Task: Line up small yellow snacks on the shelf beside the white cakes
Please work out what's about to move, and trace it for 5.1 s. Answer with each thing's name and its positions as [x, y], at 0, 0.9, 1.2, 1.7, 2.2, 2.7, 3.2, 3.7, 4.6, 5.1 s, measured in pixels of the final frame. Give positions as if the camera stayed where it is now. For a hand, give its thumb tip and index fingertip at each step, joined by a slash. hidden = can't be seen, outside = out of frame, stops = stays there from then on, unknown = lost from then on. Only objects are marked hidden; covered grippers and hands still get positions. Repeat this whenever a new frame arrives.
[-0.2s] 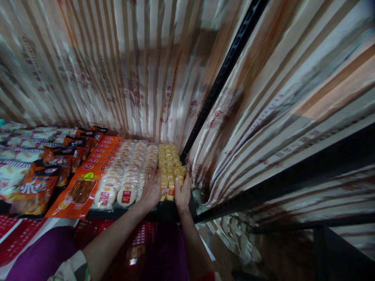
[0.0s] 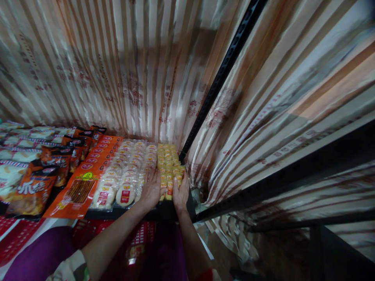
small yellow wrapped snack cake: [178, 181] [179, 188] [179, 186] [179, 188] [179, 187] [179, 187] [179, 189] [180, 189] [181, 186] [180, 185]
left hand: [164, 188]/[161, 170] [166, 192]/[161, 171] [166, 192]/[162, 171] [166, 192]/[164, 171] [166, 192]/[163, 171] [166, 193]/[165, 173] [168, 209]/[176, 197] [168, 210]/[175, 198] [171, 208]/[180, 193] [175, 207]/[181, 193]
right hand: [177, 180]/[185, 173] [173, 190]/[186, 179] [171, 191]/[185, 179] [179, 195]/[187, 187] [178, 192]/[183, 184] [177, 192]/[183, 184] [178, 193]/[182, 185] [178, 192]/[182, 185] [183, 188]/[185, 181] [188, 175]/[189, 169]

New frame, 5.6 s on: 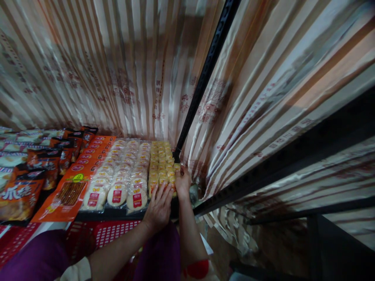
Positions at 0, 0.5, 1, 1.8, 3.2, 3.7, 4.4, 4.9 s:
small yellow wrapped snack cake: [178, 168] [181, 167] [181, 182] hidden [159, 205] stops
left hand: [167, 204]/[173, 191] [167, 205]/[173, 191] [170, 205]/[174, 191] [164, 208]/[170, 198] [163, 170]/[165, 169] [166, 168]/[168, 166] [167, 165]/[169, 164] [168, 163]/[170, 166]
right hand: [179, 170]/[180, 165] [182, 168]/[184, 164] [182, 186]/[186, 176] [167, 206]/[163, 204] [172, 186]/[180, 178] [175, 177]/[178, 171] [184, 168]/[176, 165] [176, 173]/[177, 169]

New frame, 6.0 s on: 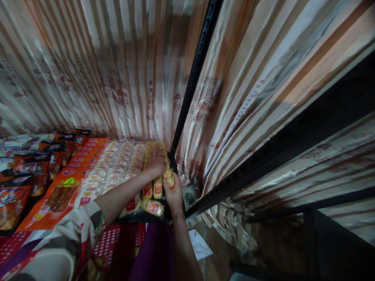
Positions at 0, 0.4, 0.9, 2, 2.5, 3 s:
left hand: [164, 163]/[168, 166] [163, 161]/[165, 164] [164, 162]/[166, 164] [164, 169]/[163, 170] [163, 168]/[163, 170] [162, 174]/[164, 173]

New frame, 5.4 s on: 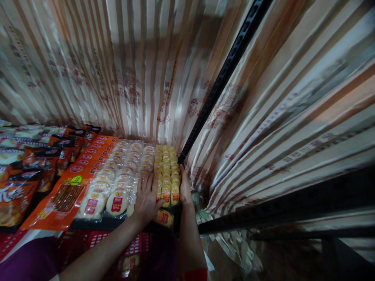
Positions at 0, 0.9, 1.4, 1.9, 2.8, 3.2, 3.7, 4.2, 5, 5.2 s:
small yellow wrapped snack cake: [164, 218] [164, 218] [164, 218] [164, 218] [164, 218] [162, 219] [162, 218] [163, 224] [174, 211] [176, 208]
left hand: [164, 197]/[157, 176] [163, 196]/[159, 176] [162, 196]/[158, 175] [163, 172]/[155, 162] [158, 177]/[154, 166] [151, 228]/[157, 215] [151, 243]/[155, 223] [153, 246]/[160, 226] [168, 236]/[180, 227] [169, 230]/[180, 223]

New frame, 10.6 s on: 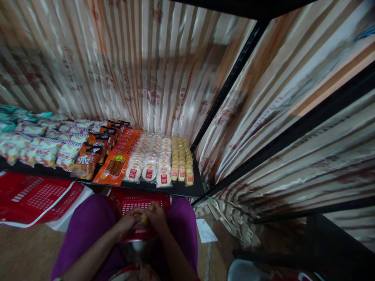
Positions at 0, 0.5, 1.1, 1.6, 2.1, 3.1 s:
small yellow wrapped snack cake: [145, 218] [147, 211] [154, 209] [160, 209] [162, 210] [173, 193]
left hand: [146, 217]/[143, 216] [147, 212]/[146, 209] [150, 211]/[151, 209] [157, 212]/[159, 209] [158, 214]/[159, 206] [171, 199]/[168, 195]
right hand: [147, 211]/[148, 204] [150, 200]/[151, 200] [159, 203]/[159, 200] [167, 201]/[165, 197] [169, 201]/[168, 199] [180, 181]/[176, 188]

